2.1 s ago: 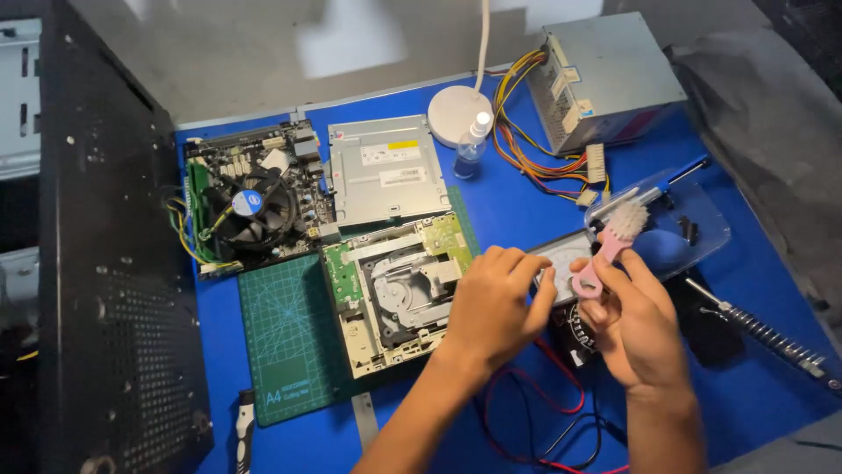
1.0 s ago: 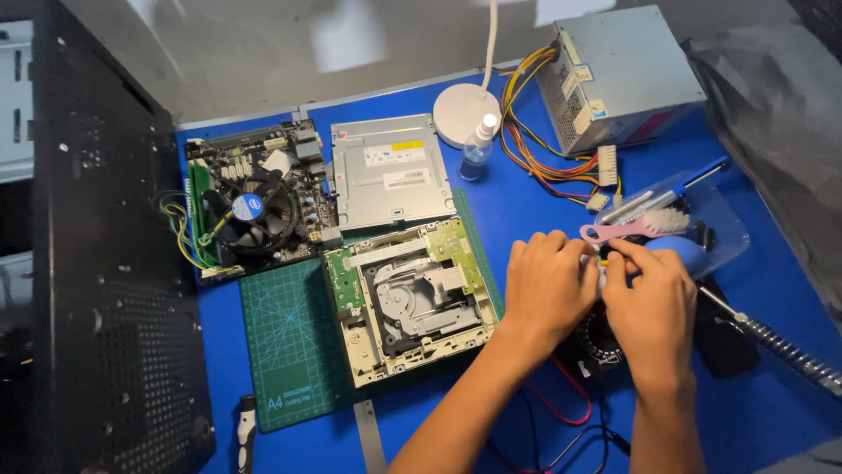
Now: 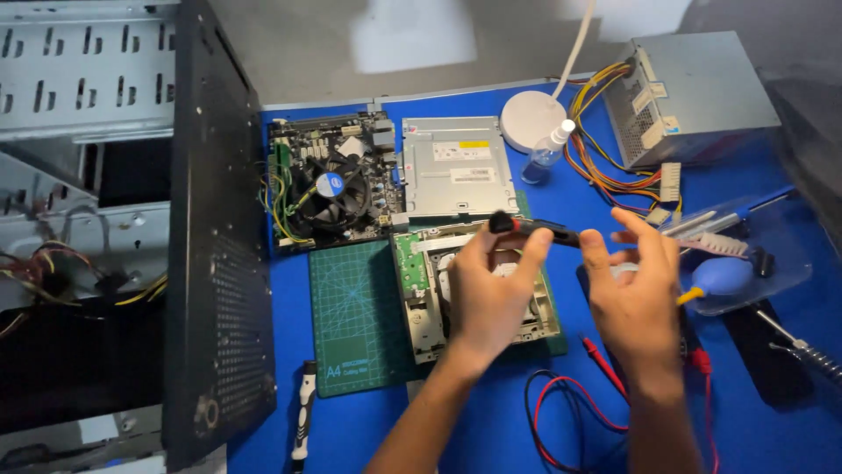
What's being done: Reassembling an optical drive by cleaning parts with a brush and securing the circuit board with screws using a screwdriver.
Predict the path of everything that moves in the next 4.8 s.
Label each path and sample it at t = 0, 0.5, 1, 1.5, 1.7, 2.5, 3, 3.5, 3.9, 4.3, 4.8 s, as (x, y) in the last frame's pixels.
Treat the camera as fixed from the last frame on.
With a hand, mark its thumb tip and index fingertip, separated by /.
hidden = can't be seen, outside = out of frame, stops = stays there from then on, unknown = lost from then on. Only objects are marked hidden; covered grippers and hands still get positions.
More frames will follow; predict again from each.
black and red pen-shaped dusting brush: (537, 230) (520, 234) (486, 238) (444, 229) (436, 240) (434, 230) (424, 231) (421, 232) (425, 246) (428, 235) (425, 237)
left hand: (547, 235)/(535, 237) (519, 240)/(506, 236) (376, 209)/(408, 208) (365, 222)/(401, 223) (368, 215)/(406, 220) (367, 217)/(405, 225) (369, 217)/(410, 223) stops
right hand: (586, 237)/(614, 216) (528, 228)/(519, 215) (477, 238)/(476, 228) (435, 232)/(431, 226) (428, 244)/(423, 244) (424, 238)/(416, 229) (418, 237)/(407, 224) (414, 236)/(406, 228) (418, 252)/(408, 246) (420, 241)/(414, 234) (416, 241)/(410, 229)

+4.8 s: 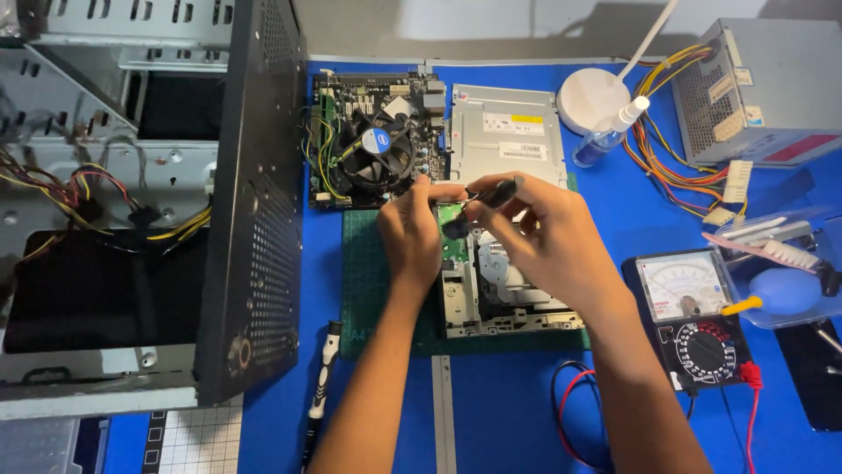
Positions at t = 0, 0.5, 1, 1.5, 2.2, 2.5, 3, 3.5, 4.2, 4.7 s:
black and red pen-shaped dusting brush: (483, 207) (479, 206) (483, 202) (486, 198) (479, 218) (486, 212) (494, 215) (499, 212) (481, 225) (483, 218)
right hand: (472, 211)/(467, 197) (464, 216)/(460, 198) (470, 206)/(465, 194) (474, 204)/(467, 192) (466, 231)/(454, 218) (475, 221)/(461, 206) (475, 213)/(479, 211) (471, 208)/(488, 229) (470, 233)/(460, 219) (467, 223)/(465, 220)

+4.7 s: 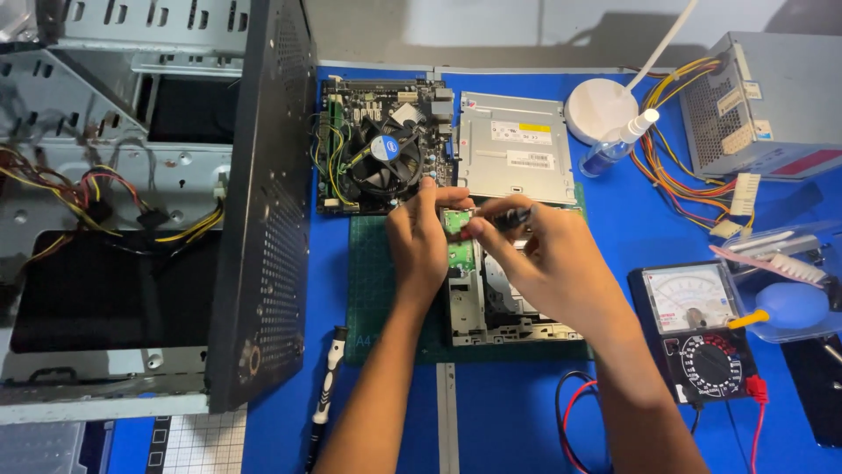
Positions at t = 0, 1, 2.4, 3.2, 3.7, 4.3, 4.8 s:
black and red pen-shaped dusting brush: (493, 225) (501, 217) (484, 276) (484, 298) (483, 299) (480, 280) (482, 285)
right hand: (477, 230)/(475, 227) (482, 218)/(473, 216) (459, 284)/(474, 290) (462, 316)/(471, 319) (457, 317)/(470, 324) (457, 293)/(477, 304) (455, 294)/(481, 305)

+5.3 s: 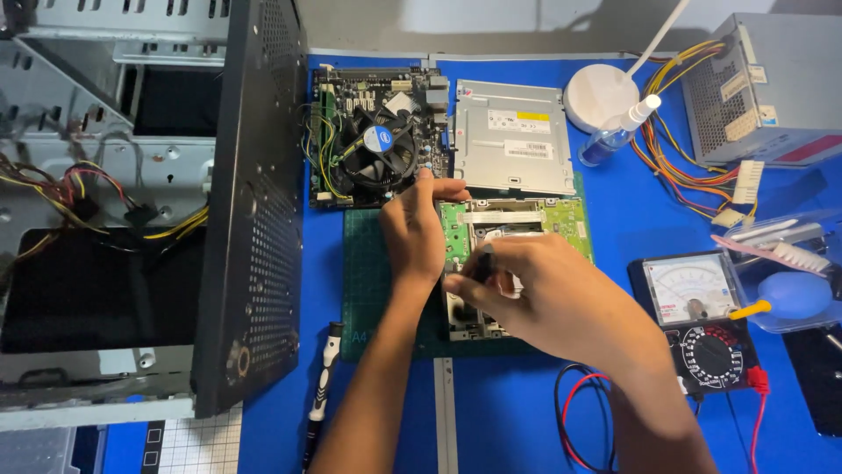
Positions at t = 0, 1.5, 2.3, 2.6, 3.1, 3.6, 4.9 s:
black and red pen-shaped dusting brush: (478, 274) (511, 215) (523, 206) (522, 205) (513, 211) (519, 224) (533, 226)
right hand: (450, 286)/(491, 301) (494, 220)/(492, 213) (505, 210)/(506, 204) (502, 211)/(503, 203) (497, 218)/(496, 212) (495, 227)/(494, 234) (510, 234)/(508, 221)

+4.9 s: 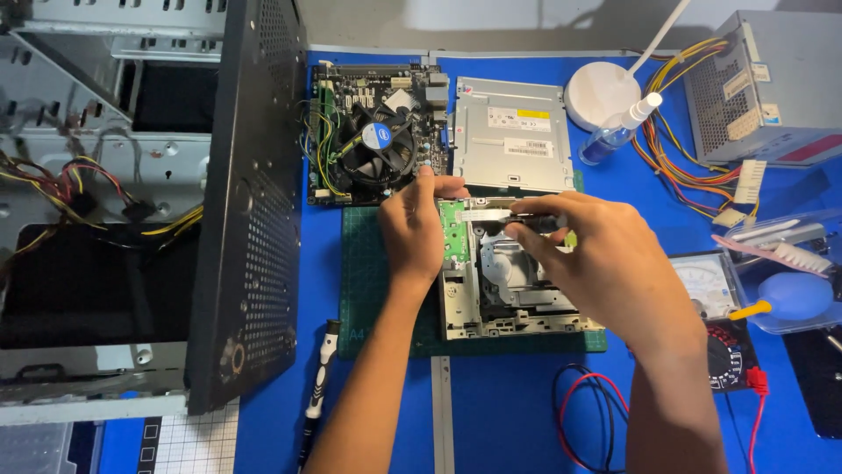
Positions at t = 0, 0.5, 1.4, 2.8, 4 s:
black and red pen-shaped dusting brush: (531, 224) (520, 228) (518, 229) (515, 226) (520, 277)
right hand: (509, 232)/(507, 219) (499, 241)/(493, 219) (498, 242)/(489, 227) (493, 240)/(484, 219) (494, 290)/(503, 306)

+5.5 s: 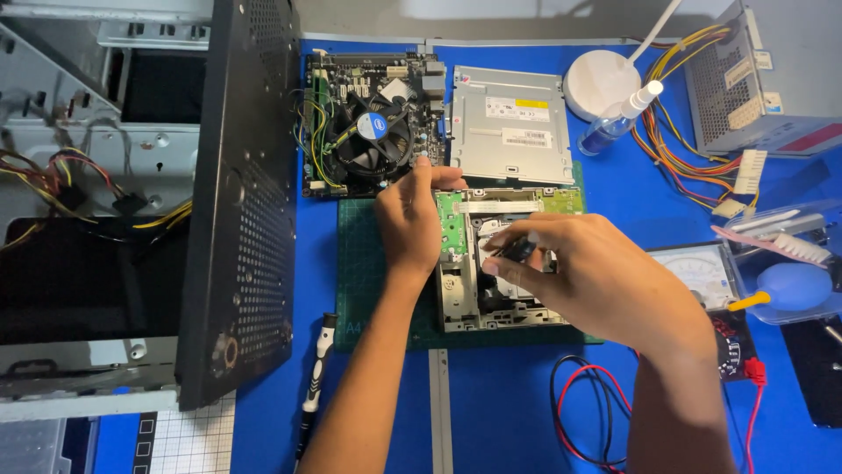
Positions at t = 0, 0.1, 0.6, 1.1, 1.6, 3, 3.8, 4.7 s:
black and red pen-shaped dusting brush: (509, 255) (513, 269) (522, 243) (523, 243) (524, 255) (536, 240) (527, 250) (528, 250)
right hand: (486, 268)/(490, 266) (492, 275)/(506, 294) (497, 250)/(502, 258) (500, 250)/(500, 254) (499, 262)/(505, 275) (507, 247)/(510, 258) (503, 256)/(507, 268) (511, 253)/(519, 270)

